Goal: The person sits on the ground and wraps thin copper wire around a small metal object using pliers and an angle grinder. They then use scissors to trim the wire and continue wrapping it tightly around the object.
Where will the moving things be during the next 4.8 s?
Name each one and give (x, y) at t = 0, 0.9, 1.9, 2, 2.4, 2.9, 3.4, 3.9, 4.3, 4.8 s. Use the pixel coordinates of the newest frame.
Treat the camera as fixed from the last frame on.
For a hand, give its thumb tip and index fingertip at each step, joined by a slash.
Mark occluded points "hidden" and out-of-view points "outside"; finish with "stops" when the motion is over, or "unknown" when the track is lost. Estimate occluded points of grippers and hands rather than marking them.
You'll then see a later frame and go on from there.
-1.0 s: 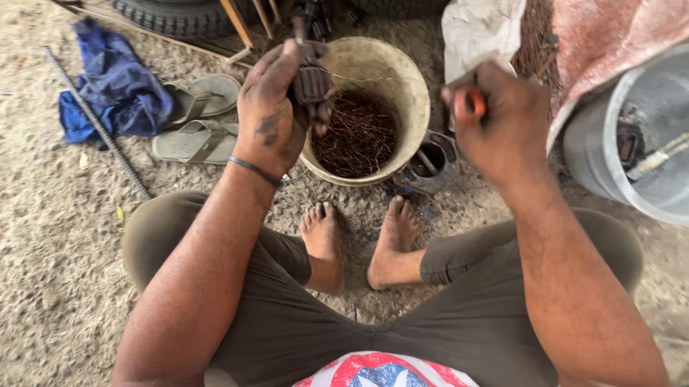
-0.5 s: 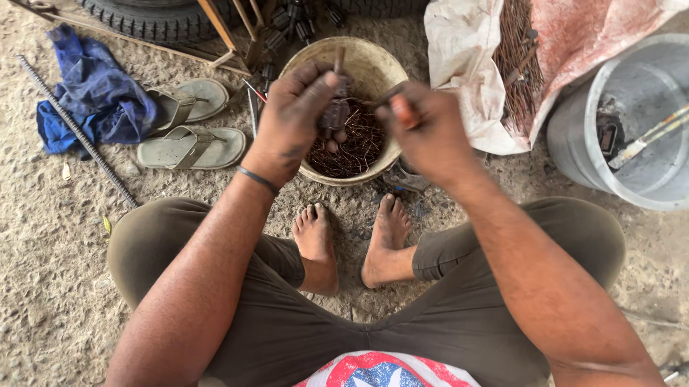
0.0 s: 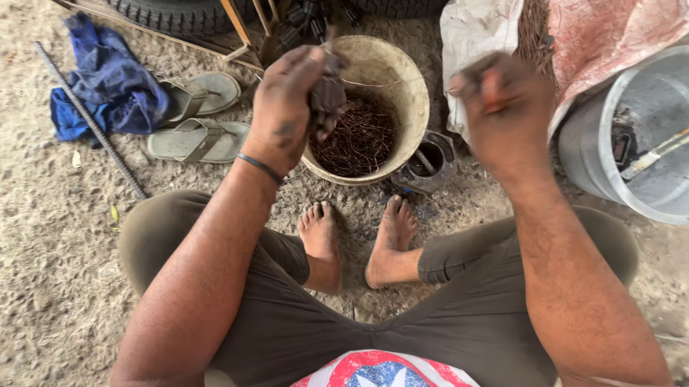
small metal motor armature: (328, 88) (281, 75) (344, 89) (348, 83) (368, 97) (365, 97) (376, 109) (369, 99) (370, 102) (359, 86)
orange-handled scissors: (490, 88) (412, 126) (465, 126) (467, 112) (477, 109) (474, 111) (465, 104) (472, 116) (430, 105) (432, 106)
thin copper wire strand: (379, 84) hidden hidden hidden hidden hidden hidden hidden hidden (394, 120)
left hand: (315, 57)/(332, 66) (273, 35)/(283, 44) (358, 114)/(350, 47) (361, 116)/(355, 50) (375, 130)/(375, 65) (375, 127)/(372, 66) (379, 140)/(389, 80) (373, 126)/(373, 71) (391, 140)/(367, 74) (376, 108)/(363, 63)
right hand: (451, 79)/(463, 99) (387, 95)/(401, 108) (432, 95)/(422, 97) (444, 93)/(427, 89) (459, 78)/(445, 73) (463, 80)/(446, 76) (463, 60)/(439, 68) (465, 63)/(445, 96) (395, 117)/(393, 113) (415, 116)/(418, 122)

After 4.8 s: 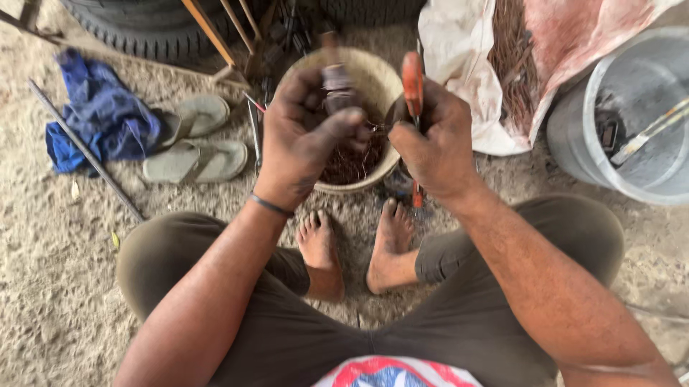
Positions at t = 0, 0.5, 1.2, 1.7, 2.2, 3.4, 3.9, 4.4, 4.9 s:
small metal motor armature: (340, 95) (364, 120) (309, 70) (333, 89) (311, 94) (298, 75) (235, 54) (289, 77) (320, 92)
orange-handled scissors: (415, 110) (477, 85) (484, 97) (548, 84) (587, 40) (516, 95) (516, 90) (387, 105) (458, 112)
thin copper wire strand: (378, 126) (395, 116) (381, 98) (426, 96) hidden hidden hidden hidden hidden
left hand: (358, 115)/(343, 72) (375, 144)/(361, 99) (328, 77)/(314, 55) (352, 101)/(325, 68) (326, 104)/(317, 69) (306, 73)/(290, 52) (208, 45)/(213, 23) (289, 84)/(289, 49) (341, 117)/(318, 57)
right hand: (399, 120)/(402, 126) (444, 91)/(449, 93) (451, 95)/(459, 107) (524, 67)/(525, 79) (550, 34)/(564, 17) (466, 76)/(474, 88) (492, 49)/(515, 79) (389, 117)/(398, 117) (410, 99)/(403, 106)

